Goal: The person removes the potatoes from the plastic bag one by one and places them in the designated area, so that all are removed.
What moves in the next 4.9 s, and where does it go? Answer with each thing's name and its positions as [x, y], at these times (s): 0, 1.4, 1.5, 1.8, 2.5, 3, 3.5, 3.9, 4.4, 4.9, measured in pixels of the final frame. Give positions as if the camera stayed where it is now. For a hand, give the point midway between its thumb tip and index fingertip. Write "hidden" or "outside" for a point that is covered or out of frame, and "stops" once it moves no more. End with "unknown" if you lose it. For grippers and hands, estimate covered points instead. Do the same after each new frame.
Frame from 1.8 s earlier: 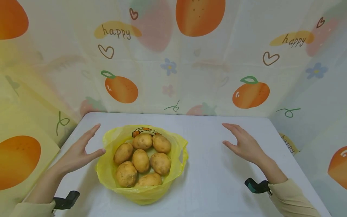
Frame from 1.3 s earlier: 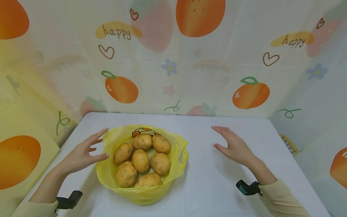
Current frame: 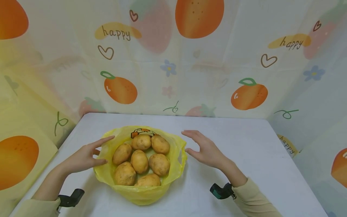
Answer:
right hand: [180, 142] [154, 158] [155, 158] [157, 158] [158, 160] [156, 162] [155, 164] [155, 163] [157, 161] [160, 158]

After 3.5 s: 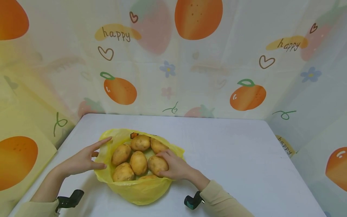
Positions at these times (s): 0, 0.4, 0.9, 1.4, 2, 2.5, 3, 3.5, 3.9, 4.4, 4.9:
brownish spotted potato: [158, 166] [158, 165] [160, 164] [162, 160] [166, 154] [173, 147] [181, 137] [188, 132] [193, 131] [197, 130] [201, 132]
right hand: [154, 164] [155, 164] [157, 161] [159, 158] [165, 152] [171, 145] [179, 136] [186, 132] [190, 130] [194, 129] [198, 131]

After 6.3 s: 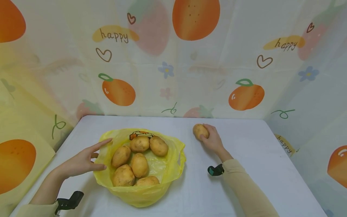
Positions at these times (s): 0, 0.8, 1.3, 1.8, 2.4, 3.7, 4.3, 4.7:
right hand: [199, 130] [199, 126] [193, 126] [181, 129] [164, 142] [145, 170] [144, 179] [145, 181]

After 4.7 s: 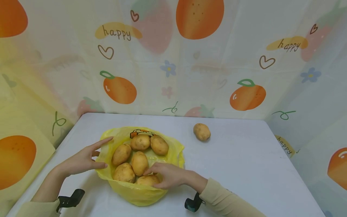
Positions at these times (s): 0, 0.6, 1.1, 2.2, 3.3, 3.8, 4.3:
large yellow potato: [147, 181] [148, 182] [149, 182] [153, 174] [168, 151] [178, 146] [189, 139]
right hand: [146, 180] [145, 181] [145, 181] [151, 170] [167, 150] [176, 146] [188, 139]

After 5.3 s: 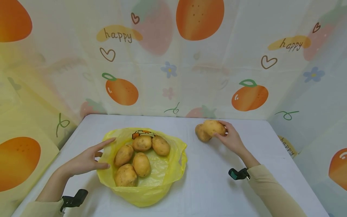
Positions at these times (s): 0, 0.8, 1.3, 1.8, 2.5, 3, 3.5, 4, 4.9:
large yellow potato: [214, 128] [222, 128] [221, 131] stops
right hand: [212, 128] [220, 127] [220, 130] stops

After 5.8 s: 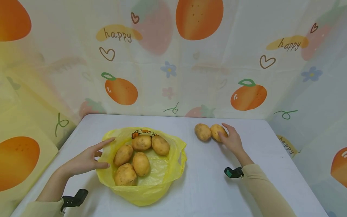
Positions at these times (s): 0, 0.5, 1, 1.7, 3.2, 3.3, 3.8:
right hand: [217, 128] [210, 125] [200, 124] [182, 126] [157, 137] stops

